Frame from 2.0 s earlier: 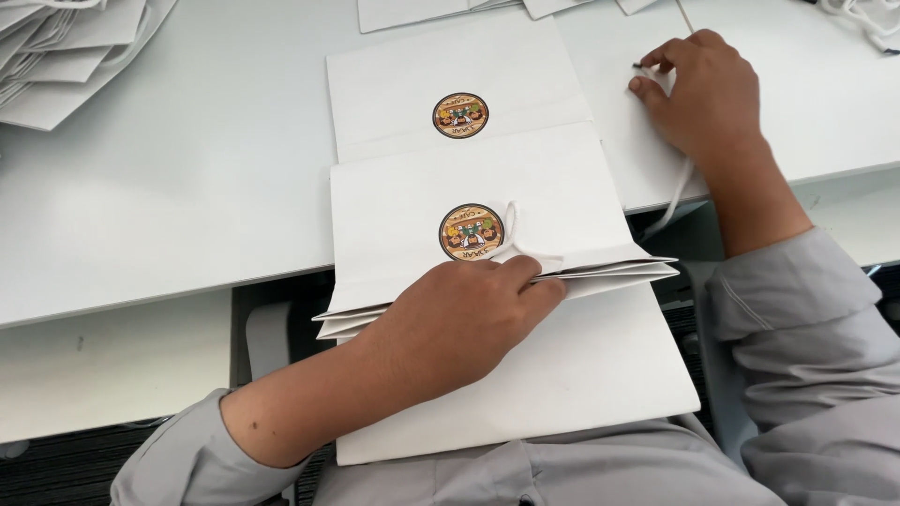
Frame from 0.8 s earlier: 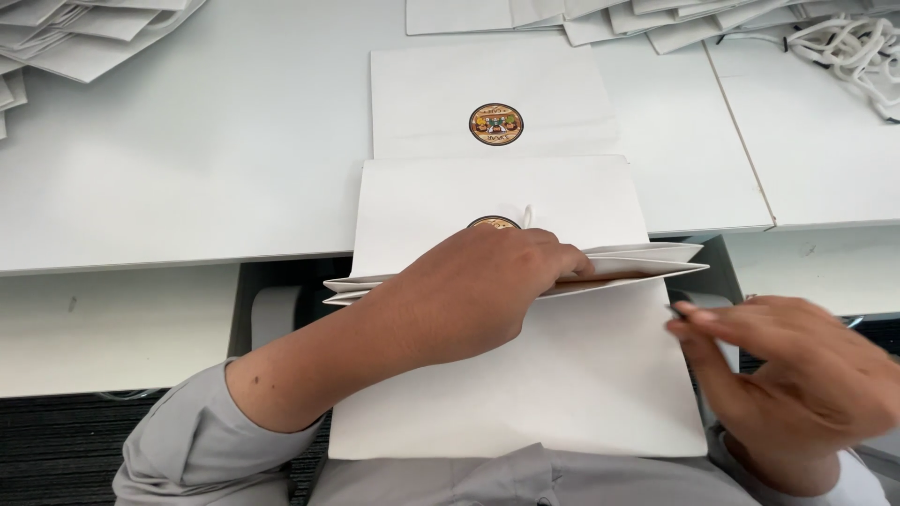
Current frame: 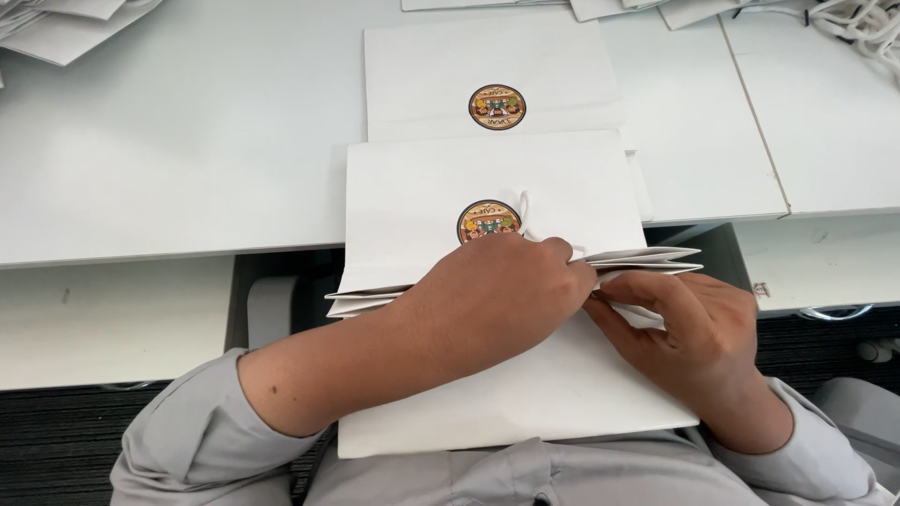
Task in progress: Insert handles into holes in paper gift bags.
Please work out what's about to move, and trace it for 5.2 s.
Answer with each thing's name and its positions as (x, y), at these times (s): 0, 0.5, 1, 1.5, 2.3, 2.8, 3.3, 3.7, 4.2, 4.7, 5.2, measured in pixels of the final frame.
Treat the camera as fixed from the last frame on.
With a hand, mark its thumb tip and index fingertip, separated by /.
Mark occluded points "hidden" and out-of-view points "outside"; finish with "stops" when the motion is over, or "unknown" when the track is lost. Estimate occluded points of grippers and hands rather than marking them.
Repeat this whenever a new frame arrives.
white paper gift bag with round logo: (506, 285) (505, 280) (506, 273) (498, 271) (479, 275) (485, 275) (486, 272) (499, 279) (484, 282) (495, 280) (489, 273)
white cord handle with black tips: (633, 309) (618, 291) (606, 300) (711, 313) (608, 303) (632, 322) (667, 341) (667, 341) (679, 332) (585, 355) (530, 341)
left hand: (551, 295)/(553, 285) (555, 295)/(544, 288) (532, 317)/(520, 310) (432, 338)/(424, 276) (409, 306)/(418, 301) (392, 299)/(426, 296) (377, 301)/(423, 296) (377, 295)/(431, 283) (375, 300)/(428, 288) (385, 304)/(438, 292) (388, 301)/(432, 292)
right hand: (588, 297)/(616, 289) (592, 303)/(613, 291) (606, 316)/(612, 289) (766, 374)/(728, 308) (653, 428)/(612, 417) (701, 441)/(713, 377) (780, 366)/(796, 318) (718, 410)/(748, 336) (728, 398)/(722, 374) (625, 383)/(579, 343) (551, 381)/(524, 346)

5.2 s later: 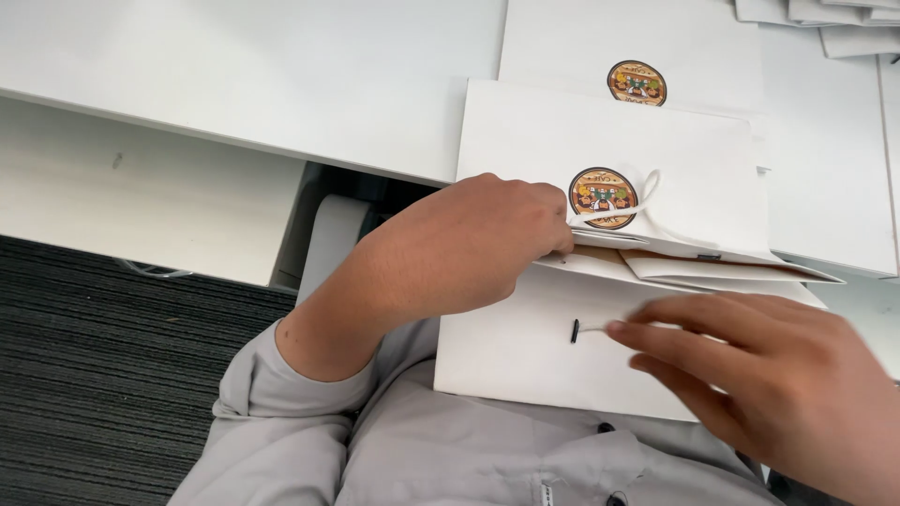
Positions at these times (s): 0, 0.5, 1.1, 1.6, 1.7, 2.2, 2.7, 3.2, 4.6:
white paper gift bag with round logo: (619, 247) (614, 252) (618, 258) (613, 255) (613, 254) (615, 248) (623, 244) (625, 247) (709, 243)
white cord handle with black tips: (633, 327) (635, 329) (594, 290) (578, 280) (576, 279) (575, 289) (580, 286) (584, 290) (751, 246)
left hand: (501, 247)/(544, 252) (503, 240)/(545, 252) (507, 246)/(546, 255) (509, 253)/(542, 262) (513, 254)/(530, 266) (542, 267)/(524, 268) (545, 267)/(535, 266) (521, 257)/(538, 264) (728, 251)/(841, 197)
right hand: (643, 372)/(621, 331) (619, 341)/(617, 326) (586, 296)/(581, 294) (580, 285)/(587, 285) (577, 292)/(595, 294) (599, 323)/(594, 298) (605, 317)/(587, 278) (604, 316)/(595, 283) (750, 328)/(718, 270)

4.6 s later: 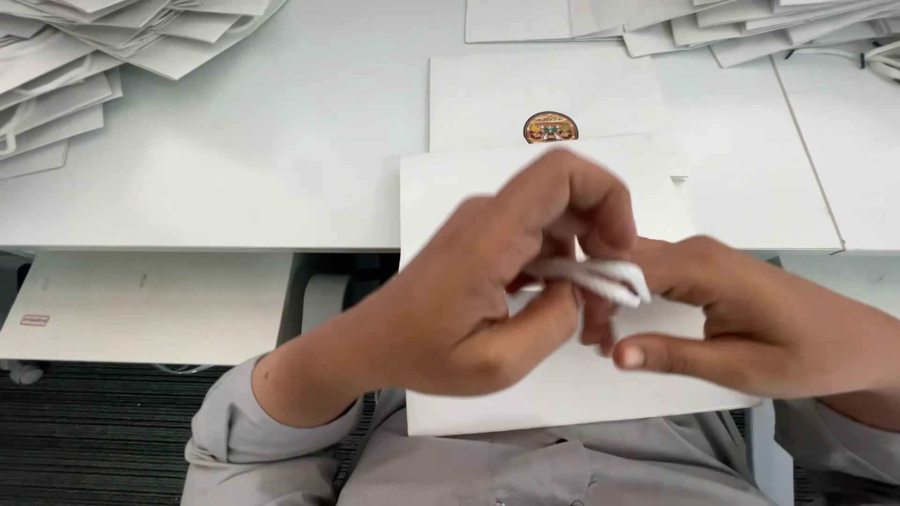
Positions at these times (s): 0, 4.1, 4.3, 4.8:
white paper gift bag with round logo: (548, 98) (584, 267) (568, 264) (570, 264)
left hand: (551, 292)/(607, 238) outside outside (799, 416)/(814, 387)
right hand: (630, 343)/(604, 296) (751, 376)/(674, 307) (711, 388)/(645, 306) (696, 395)/(642, 306)

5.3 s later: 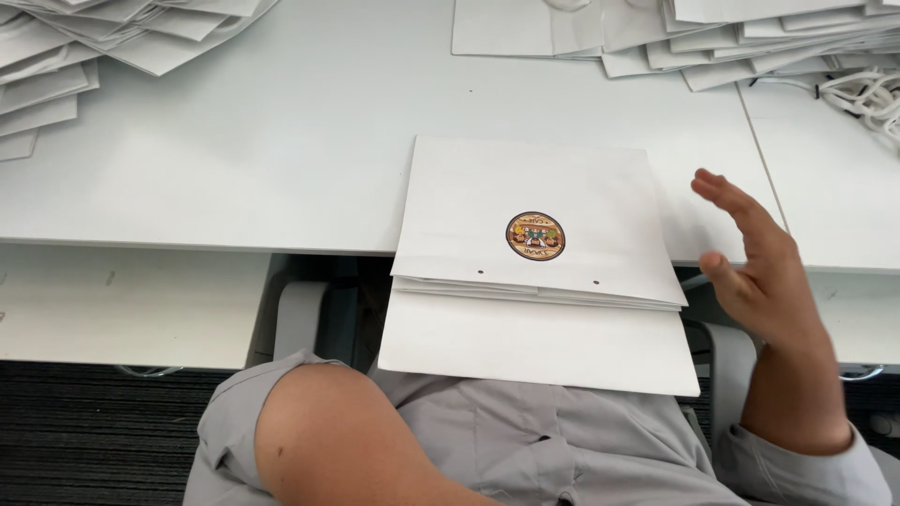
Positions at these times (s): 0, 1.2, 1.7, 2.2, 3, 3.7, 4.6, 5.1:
white cord handle with black tips: hidden (844, 97) outside (777, 76) (501, 147) (691, 78) (674, 204) (678, 210)
white cord handle with black tips: hidden hidden (846, 49) (744, 96) (522, 199) (486, 198) (381, 165) (359, 165)
left hand: outside (442, 226)/(426, 173) (440, 227)/(422, 175) (442, 229)/(424, 176) (505, 241)/(515, 195) (473, 206)/(477, 154) (386, 166)/(383, 144) (427, 203)/(427, 165)
right hand: (691, 264)/(696, 191) (848, 136)/(846, 122) outside unknown

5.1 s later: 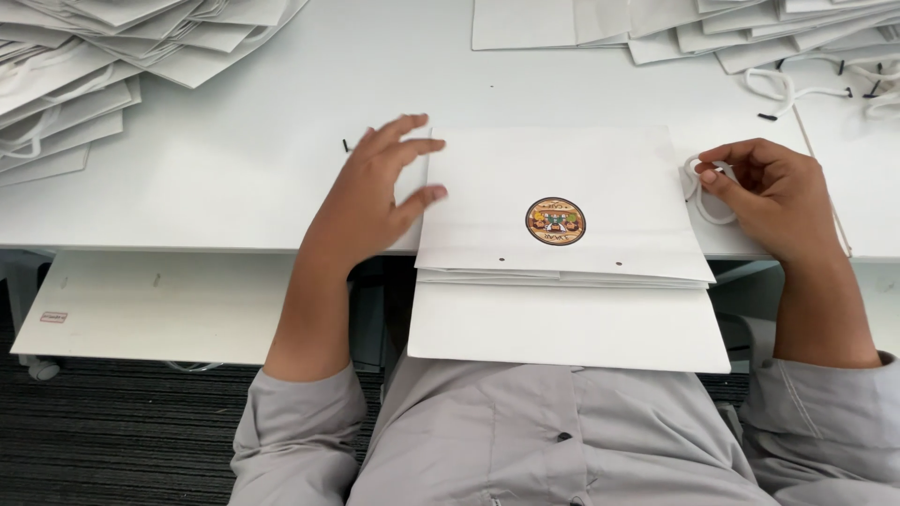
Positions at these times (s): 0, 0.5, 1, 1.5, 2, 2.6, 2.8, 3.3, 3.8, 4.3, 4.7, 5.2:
white paper gift bag with round logo: (560, 245) (557, 243) (549, 260) (546, 285) (551, 285) (541, 279) (544, 286) (550, 288) (548, 287) (550, 287) (551, 292) (555, 293)
white cord handle with black tips: (703, 194) (710, 190) (743, 172) (699, 168) (709, 163) (670, 212) (685, 222) (702, 226) (698, 227) (707, 235) (709, 240) (711, 242)
left hand: (438, 192)/(436, 152) (498, 361)/(548, 298) (491, 384)/(501, 359) (538, 369)/(543, 322) (543, 319)/(555, 288) (562, 297)/(566, 284) (567, 309)/(561, 305) (567, 317)/(544, 324) (575, 316)/(549, 325) (577, 307)/(553, 318) (629, 327)/(585, 317) (641, 324)/(597, 308)
right hand: (705, 172)/(706, 161) (735, 155)/(729, 149) (790, 130)/(792, 119) (704, 142)/(717, 140) (700, 151)/(700, 161) (655, 277)/(649, 263) (651, 290)/(636, 274) (644, 296)/(644, 281) (641, 286)/(639, 281) (651, 321)/(637, 298) (647, 313)/(633, 292) (658, 307)/(642, 289)

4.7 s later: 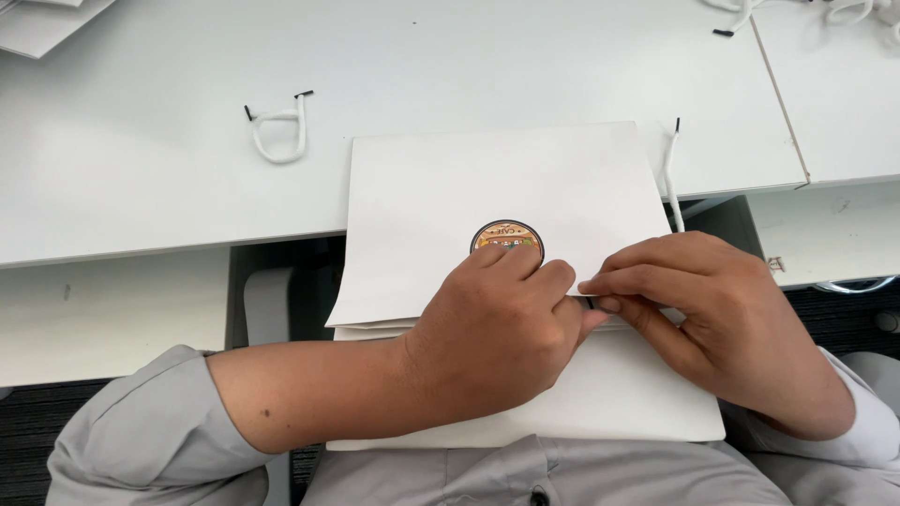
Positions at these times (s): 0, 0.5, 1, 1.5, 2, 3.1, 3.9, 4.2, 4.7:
white cord handle with black tips: (678, 225) (680, 226) (674, 225) (671, 220) (670, 221) (657, 244) (730, 177) (571, 168) (522, 183)
left hand: (591, 334)/(542, 324) (604, 330)/(556, 313) (568, 301)/(550, 311) (557, 314)/(547, 314) (584, 348)/(532, 336) (544, 307)/(526, 316) (452, 332)/(433, 286) (417, 328)/(415, 274) (418, 305)/(414, 272)
right hand: (612, 308)/(596, 286) (623, 299)/(606, 283) (615, 292)/(604, 273) (613, 287)/(599, 281) (609, 290)/(608, 286) (660, 242)/(647, 240) (775, 175)/(786, 114) (634, 145)/(595, 78) (616, 208)/(591, 197)

